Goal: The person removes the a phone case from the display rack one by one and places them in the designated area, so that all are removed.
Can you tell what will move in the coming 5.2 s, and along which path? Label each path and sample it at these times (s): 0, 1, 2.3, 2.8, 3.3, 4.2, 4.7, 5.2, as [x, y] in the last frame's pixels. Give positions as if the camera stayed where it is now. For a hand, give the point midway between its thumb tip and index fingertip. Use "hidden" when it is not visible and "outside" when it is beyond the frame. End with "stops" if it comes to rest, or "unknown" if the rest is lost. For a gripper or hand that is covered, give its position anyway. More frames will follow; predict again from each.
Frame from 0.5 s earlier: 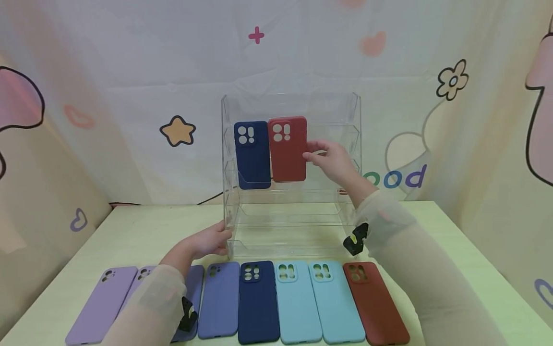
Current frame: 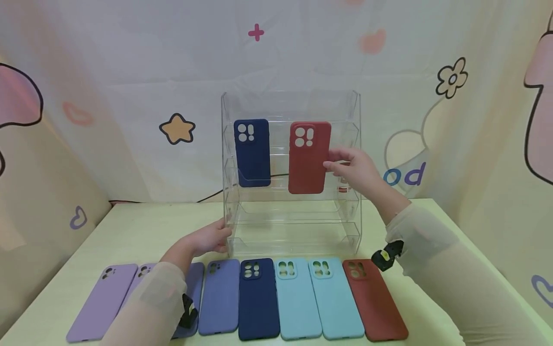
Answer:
red phone case: [308, 158] [345, 204] [410, 257] [413, 272] [411, 281] [411, 295] [401, 301] [384, 304]
red phone case: [374, 299] [374, 299] [374, 299] [374, 299] [374, 299] [374, 299] [364, 305] [347, 307]
light blue phone case: [335, 297] [335, 297] [335, 297] [335, 297] [335, 297] [335, 297] [324, 301] [307, 304]
light blue phone case: [297, 297] [297, 297] [297, 297] [297, 297] [297, 297] [297, 297] [285, 300] [266, 302]
navy blue phone case: [258, 298] [258, 298] [258, 298] [258, 298] [258, 298] [258, 298] [245, 298] [227, 299]
blue-violet phone case: [219, 297] [219, 297] [219, 297] [219, 297] [219, 297] [219, 297] [209, 295] [196, 295]
lilac phone case: [139, 278] [139, 278] [139, 278] [139, 278] [139, 278] [139, 278] [130, 283] [117, 296]
lilac phone case: [103, 302] [103, 302] [103, 302] [103, 302] [103, 302] [103, 302] [97, 301] [81, 298]
right hand: [323, 161] [357, 203] [422, 248] [424, 261] [419, 269] [414, 281] [403, 278] [389, 279]

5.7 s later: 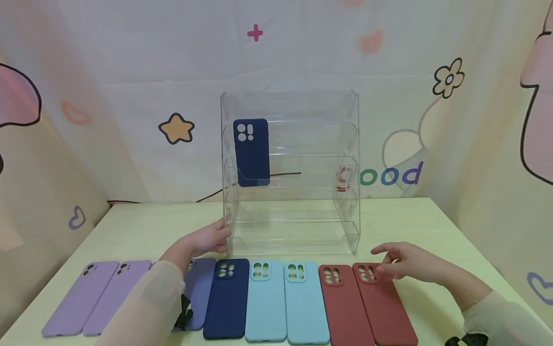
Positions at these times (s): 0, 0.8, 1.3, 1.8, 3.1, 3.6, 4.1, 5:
navy blue phone case: [251, 152] [251, 152] [251, 152] [251, 152] [258, 145] [271, 157] [293, 175] [322, 200]
right hand: [370, 255] [316, 202] [293, 176] [279, 157] [277, 155] [289, 167] [309, 184] [338, 206]

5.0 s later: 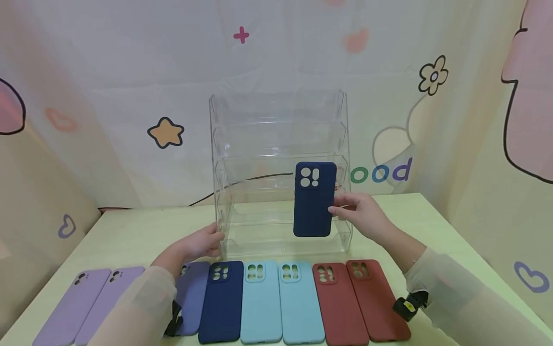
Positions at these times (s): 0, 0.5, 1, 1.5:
navy blue phone case: [314, 199] [343, 210] [355, 229] [371, 255]
right hand: [329, 204] [355, 216] [367, 231] [382, 255]

